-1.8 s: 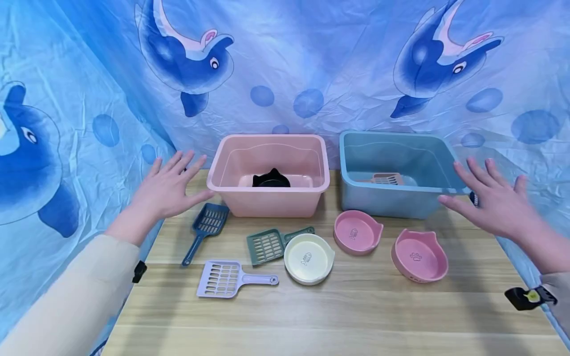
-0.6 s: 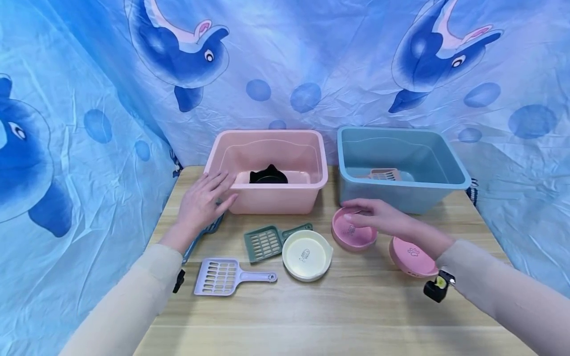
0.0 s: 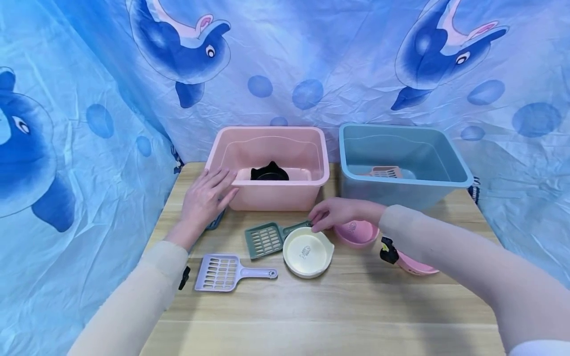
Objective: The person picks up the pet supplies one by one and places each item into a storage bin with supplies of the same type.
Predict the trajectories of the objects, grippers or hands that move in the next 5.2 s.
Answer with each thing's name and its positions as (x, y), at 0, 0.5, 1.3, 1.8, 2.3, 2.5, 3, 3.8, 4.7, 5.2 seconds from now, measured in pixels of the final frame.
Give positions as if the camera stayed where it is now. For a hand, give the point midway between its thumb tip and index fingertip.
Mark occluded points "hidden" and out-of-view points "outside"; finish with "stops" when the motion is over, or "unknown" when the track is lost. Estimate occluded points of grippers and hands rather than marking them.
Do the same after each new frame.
cream cat-ear pet bowl: (307, 252) (307, 252) (307, 256) (306, 257) (303, 257) (305, 255) (304, 247) (311, 181) (285, 150) (282, 165)
right hand: (307, 226) (303, 234) (302, 238) (301, 238) (298, 234) (298, 230) (294, 222) (303, 148) (277, 127) (278, 145)

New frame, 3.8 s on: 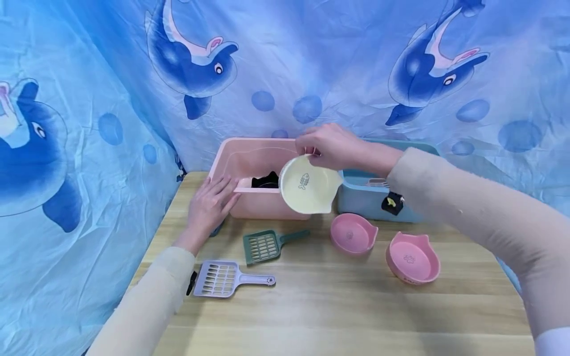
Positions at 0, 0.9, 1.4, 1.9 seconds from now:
cream cat-ear pet bowl: (309, 185) (286, 159) (283, 173) (281, 183)
right hand: (303, 156) (279, 137) (279, 155) unknown

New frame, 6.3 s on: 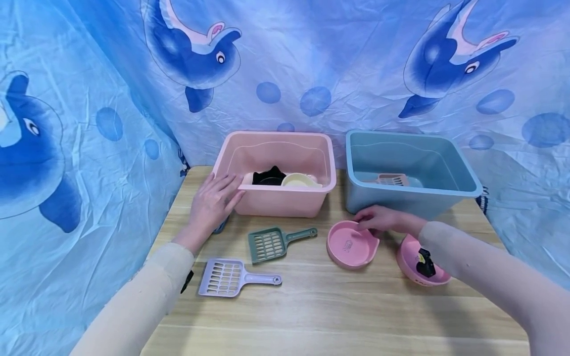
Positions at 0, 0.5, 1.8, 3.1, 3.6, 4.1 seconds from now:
pink pet bowl with fish print: (351, 244) (348, 251) (350, 241) (291, 161) (267, 174) (256, 181)
right hand: (350, 227) (345, 235) (344, 220) (285, 142) (261, 157) (256, 155)

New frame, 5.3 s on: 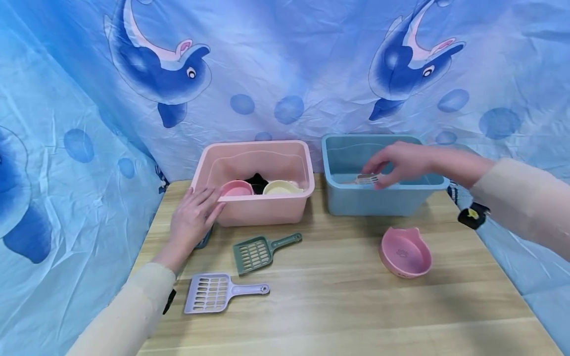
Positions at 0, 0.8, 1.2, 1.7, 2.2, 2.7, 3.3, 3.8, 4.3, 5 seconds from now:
pink pet bowl with paw print: (405, 252) (405, 252) (405, 252) (407, 253) (408, 253) (406, 257) (396, 264) (394, 264) (391, 265) (370, 197)
right hand: (364, 183) (409, 225) (409, 229) (396, 233) (392, 237) (393, 238) (381, 245) (380, 246) (375, 245) (353, 173)

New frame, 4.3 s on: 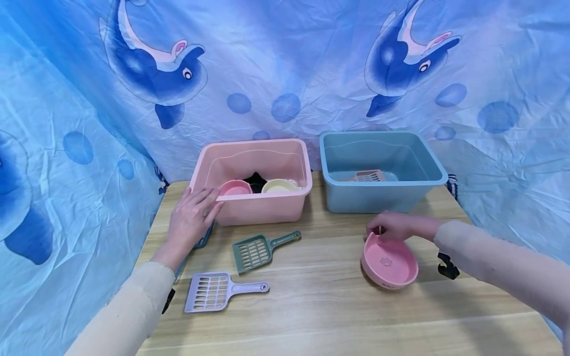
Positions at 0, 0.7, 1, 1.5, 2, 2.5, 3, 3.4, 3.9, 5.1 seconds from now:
pink pet bowl with paw print: (389, 262) (365, 193) (331, 168) (284, 166) (270, 174) (269, 180) (280, 184) stops
right hand: (373, 242) (348, 170) (313, 144) (269, 143) (257, 156) (261, 165) (256, 165) (264, 156) (305, 147) (408, 175)

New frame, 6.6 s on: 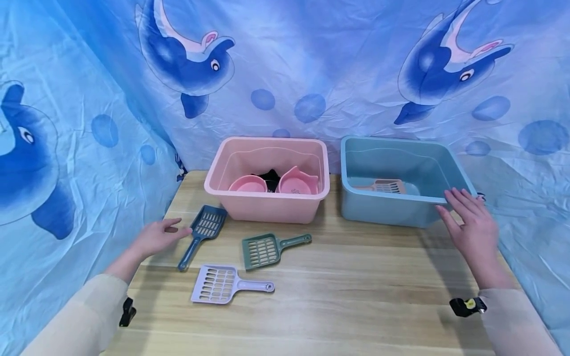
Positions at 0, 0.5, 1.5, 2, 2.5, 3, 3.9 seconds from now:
dark blue litter scoop: (205, 228) (205, 228) (204, 230) (203, 229) (184, 224) (167, 188) (304, 141)
left hand: (177, 225) (176, 235) (191, 247) (191, 244) (172, 242) (157, 204) (290, 154)

